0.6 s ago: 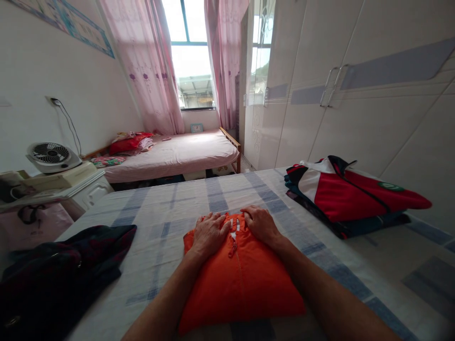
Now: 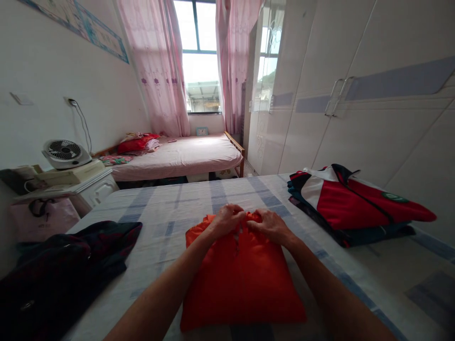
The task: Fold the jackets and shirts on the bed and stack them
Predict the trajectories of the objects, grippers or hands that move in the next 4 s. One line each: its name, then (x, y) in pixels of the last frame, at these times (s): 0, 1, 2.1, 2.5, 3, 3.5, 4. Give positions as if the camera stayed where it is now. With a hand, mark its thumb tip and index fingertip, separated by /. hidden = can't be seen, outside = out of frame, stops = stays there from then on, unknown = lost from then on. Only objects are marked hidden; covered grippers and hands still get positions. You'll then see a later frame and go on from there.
left hand: (243, 214)/(244, 219) (236, 211)/(239, 207) (231, 209)/(233, 214) (232, 211)/(239, 208) (228, 207)/(234, 200) (225, 227)/(224, 215) (214, 316)/(228, 275)
right hand: (247, 222)/(253, 222) (255, 218)/(256, 217) (254, 212)/(252, 214) (258, 210)/(255, 215) (257, 211)/(252, 202) (243, 223)/(237, 211) (294, 257)/(283, 243)

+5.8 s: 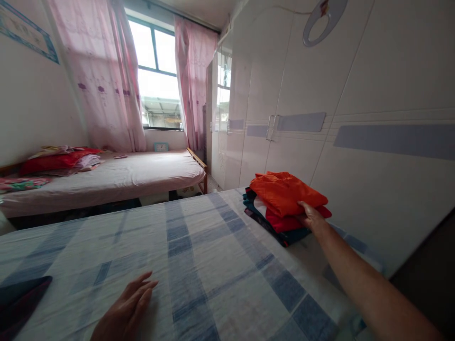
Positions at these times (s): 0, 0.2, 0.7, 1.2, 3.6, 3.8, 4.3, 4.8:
dark patterned jacket: (18, 305) (18, 305) (18, 305) (18, 305) (161, 320) outside outside outside
left hand: (149, 292)/(158, 288) (149, 292)/(158, 287) (150, 293)/(158, 289) (129, 295)/(139, 283) (64, 270)/(85, 247) (114, 309)/(129, 275) outside outside
right hand: (295, 201)/(297, 199) (298, 201)/(301, 202) (242, 230)/(243, 228) (199, 255)/(200, 253) unknown

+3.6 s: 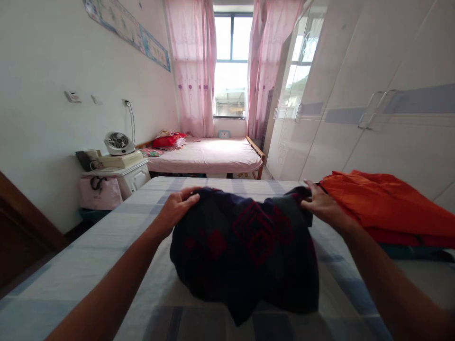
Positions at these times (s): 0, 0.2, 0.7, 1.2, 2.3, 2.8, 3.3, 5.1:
dark patterned jacket: (245, 248) (243, 263) (250, 267) (243, 271) (258, 299) (258, 299) hidden (206, 260)
left hand: (203, 196)/(206, 188) (220, 228)/(224, 215) (229, 299)/(242, 270) outside/(241, 292) outside (190, 304)/(191, 297) unknown

